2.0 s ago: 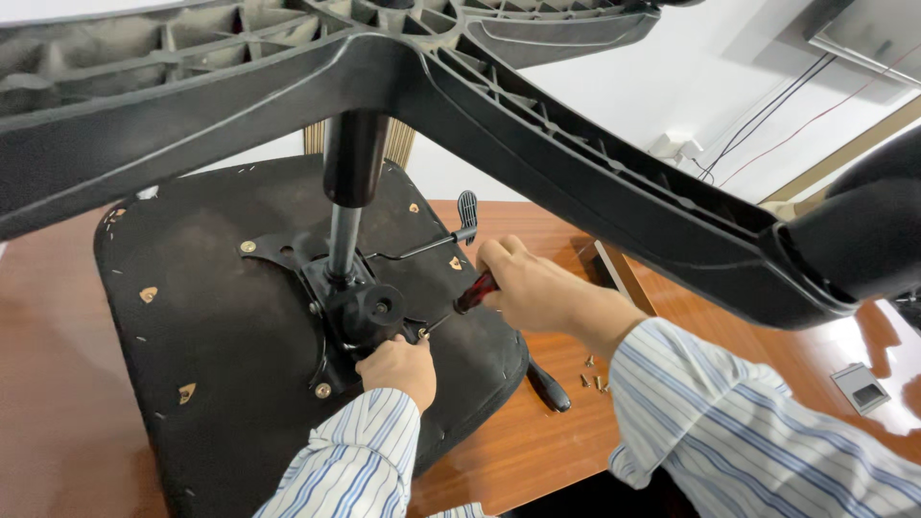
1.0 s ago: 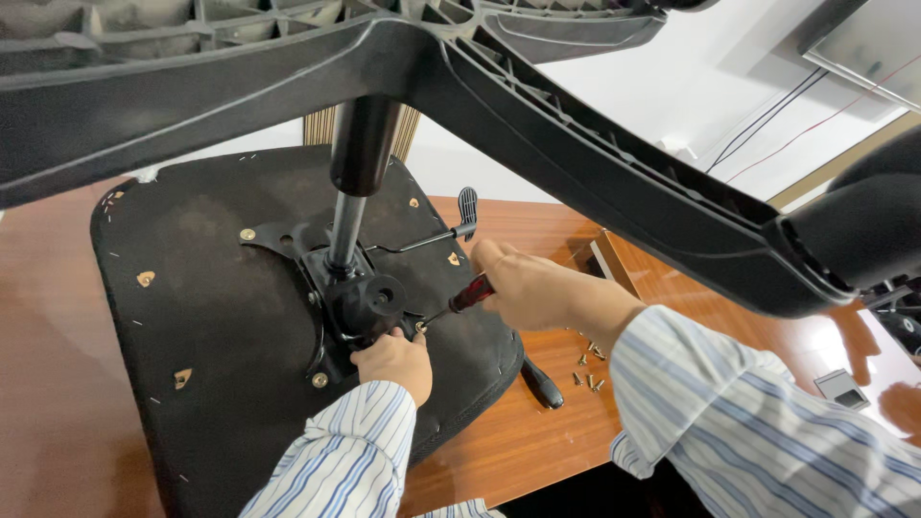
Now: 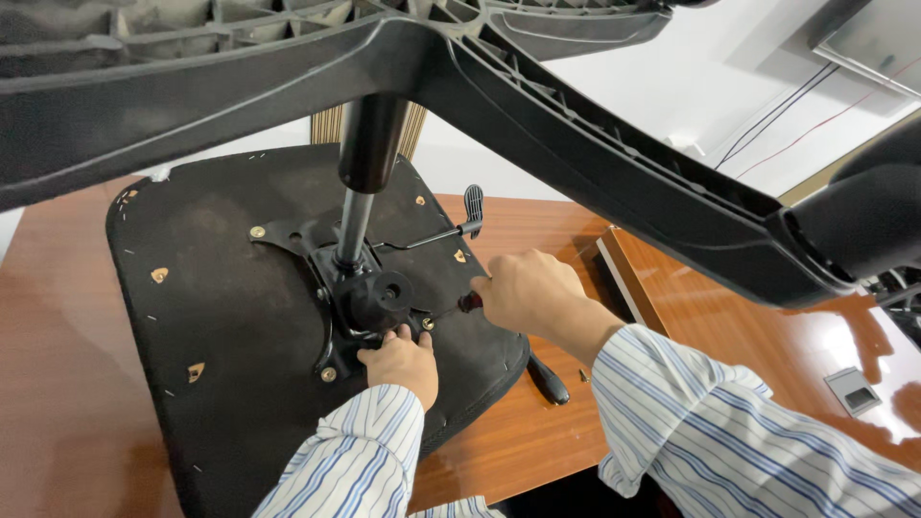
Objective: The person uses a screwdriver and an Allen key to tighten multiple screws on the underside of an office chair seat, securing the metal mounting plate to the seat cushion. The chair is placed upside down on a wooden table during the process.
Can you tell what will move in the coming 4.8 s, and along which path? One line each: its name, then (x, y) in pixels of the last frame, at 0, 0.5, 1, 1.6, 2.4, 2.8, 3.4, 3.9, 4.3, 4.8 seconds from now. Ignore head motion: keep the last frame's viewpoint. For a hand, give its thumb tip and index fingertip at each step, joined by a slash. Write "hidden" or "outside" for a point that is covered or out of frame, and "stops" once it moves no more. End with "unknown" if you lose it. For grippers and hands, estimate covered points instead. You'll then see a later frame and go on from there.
red-handled screwdriver: (471, 301) (464, 299) (470, 299) (464, 299) (456, 298) (462, 305) (502, 352) (564, 348) (560, 345) (534, 379)
left hand: (418, 365)/(421, 331) (420, 366)/(424, 339) (420, 365)/(424, 337) (419, 365)/(422, 333) (432, 320)/(394, 343) (426, 326)/(398, 351) (414, 359)/(418, 323) (428, 393)/(421, 354) (430, 396)/(416, 386) (431, 380)/(417, 344)
right hand: (479, 285)/(505, 295) (488, 298)/(486, 287) (495, 305)/(480, 276) (444, 313)/(482, 307) (463, 299)/(475, 297) (470, 308)/(478, 296) (514, 365)/(520, 348) (557, 361)/(565, 352) (543, 376)/(540, 369) (525, 403)/(535, 381)

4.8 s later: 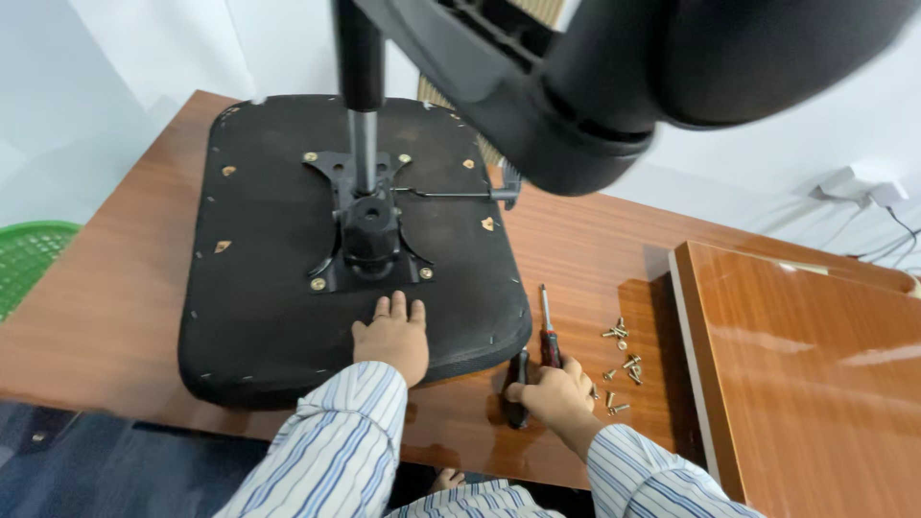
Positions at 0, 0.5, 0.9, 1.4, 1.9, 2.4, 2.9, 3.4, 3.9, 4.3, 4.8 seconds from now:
black-handled screwdriver: (518, 370) (535, 306) (429, 293) (429, 295) (415, 244) (420, 241) (419, 232) (420, 238) (414, 236) (416, 240) (441, 246)
left hand: (413, 336)/(415, 300) (398, 327)/(403, 300) (400, 319)/(398, 318) (400, 329)/(399, 323) (404, 315)/(403, 314) (402, 322)/(399, 317) (406, 323)/(410, 318) (392, 338)/(399, 339) (393, 337)/(404, 325) (382, 322)/(390, 322) (383, 299)/(391, 300)
right hand: (511, 397)/(533, 382) (573, 334)/(582, 322) (483, 322)/(494, 298) (485, 323)/(489, 293) (462, 249)/(453, 218) (456, 233)/(483, 226) (469, 226)/(478, 205) (476, 232)/(478, 206) (474, 242)/(479, 217) (471, 249)/(483, 224) (496, 247)/(527, 261)

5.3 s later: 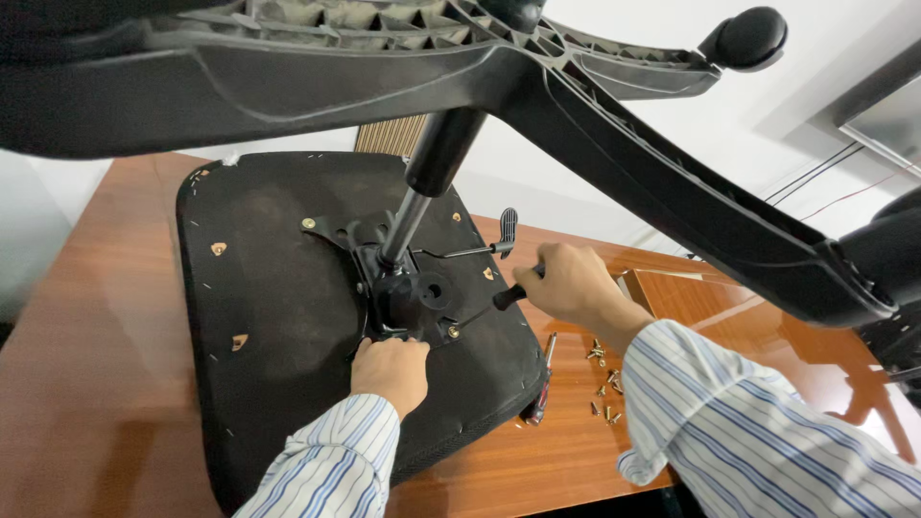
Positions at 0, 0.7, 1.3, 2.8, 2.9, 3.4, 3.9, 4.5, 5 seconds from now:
black-handled screwdriver: (505, 298) (504, 308) (501, 314) (489, 309) (485, 306) (478, 310) (475, 314) (485, 309) (486, 305)
left hand: (412, 354)/(416, 365) (403, 377)/(412, 349) stops
right hand: (524, 276)/(547, 287) (523, 312)/(539, 292) (521, 320)/(537, 299) (511, 317)/(512, 294) (503, 312)/(498, 287) (488, 315)/(492, 288) (484, 328)/(485, 303) (503, 318)/(504, 293) (499, 310)/(506, 288)

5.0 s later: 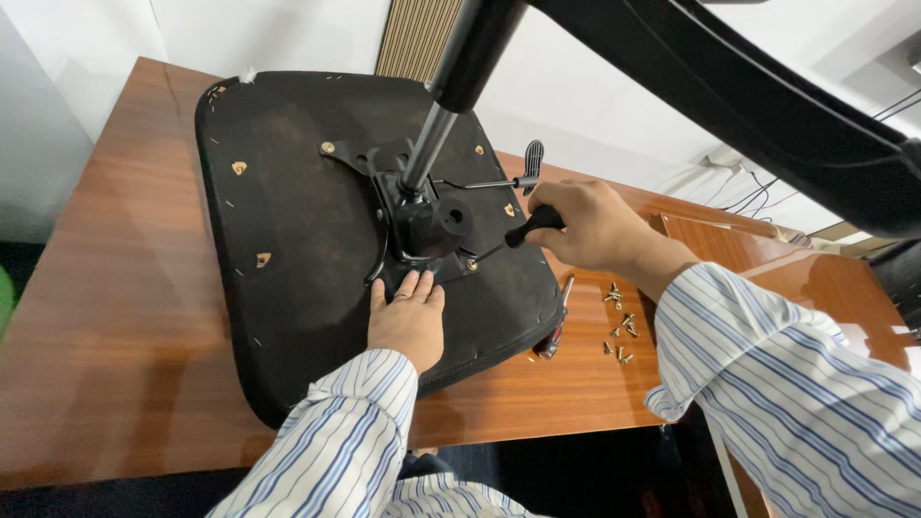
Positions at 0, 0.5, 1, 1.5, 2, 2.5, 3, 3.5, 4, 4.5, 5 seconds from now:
right hand: (530, 241)/(539, 219) (531, 238)/(533, 214) (519, 213)/(538, 217) (532, 244)/(545, 226) (534, 250)/(545, 234) (536, 250)/(544, 229) (530, 244)/(548, 240) (539, 251)/(546, 231) (537, 248)/(538, 226) (528, 226)/(547, 225) (541, 238)/(557, 232)

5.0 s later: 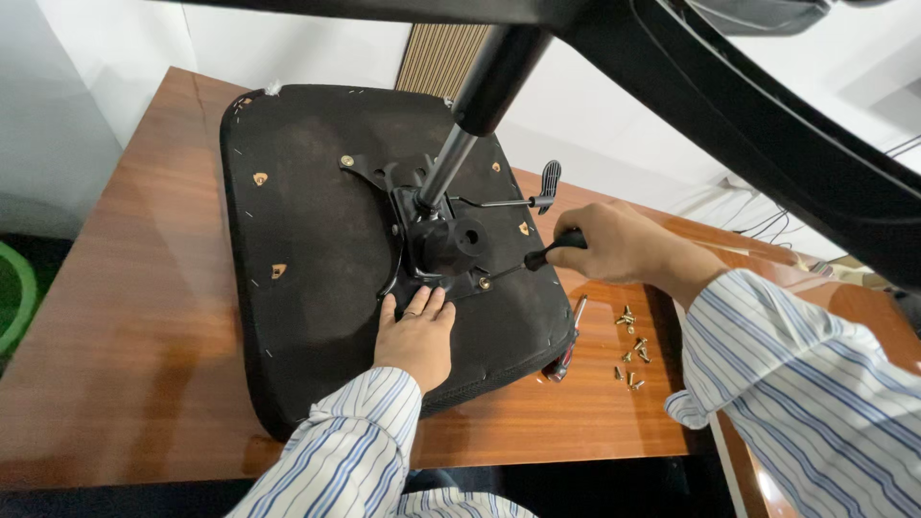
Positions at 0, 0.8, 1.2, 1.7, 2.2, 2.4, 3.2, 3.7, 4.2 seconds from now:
black-handled screwdriver: (537, 259) (518, 262) (534, 262) (530, 255) (513, 251) (524, 256) (455, 300) (444, 293) (450, 294)
left hand: (438, 331)/(446, 301) (437, 331)/(444, 304) (438, 334)/(447, 306) (438, 334)/(447, 306) (437, 335)/(446, 306) (432, 335)/(441, 308) (405, 345)/(378, 290) (405, 346)/(380, 291) (396, 346)/(387, 299)
right hand: (553, 260)/(568, 254) (532, 260)/(544, 262) (549, 267)/(565, 262) (542, 258)/(559, 253) (523, 236)/(541, 242) (535, 222)/(551, 250) (475, 298)/(489, 297) (463, 288)/(481, 287) (472, 291)/(491, 293)

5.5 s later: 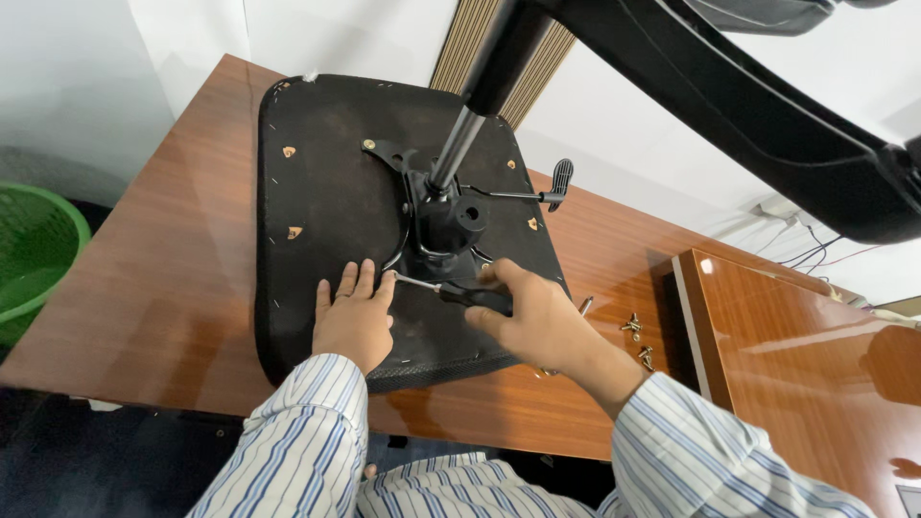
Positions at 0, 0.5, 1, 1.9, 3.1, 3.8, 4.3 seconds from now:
black-handled screwdriver: (455, 294) (446, 269) (432, 251) (423, 248) (442, 296) (444, 302) (446, 287)
left hand: (387, 317)/(389, 274) (388, 317)/(390, 273) (384, 316)/(386, 272) (381, 317)/(386, 271) (381, 324)/(384, 272) (363, 315)/(382, 270) (365, 317)/(383, 274)
right hand: (470, 315)/(483, 281) (465, 273)/(467, 257) (457, 274)/(433, 236) (448, 258)/(427, 235) (480, 347)/(441, 314) (471, 337)/(452, 303) (481, 320)/(454, 288)

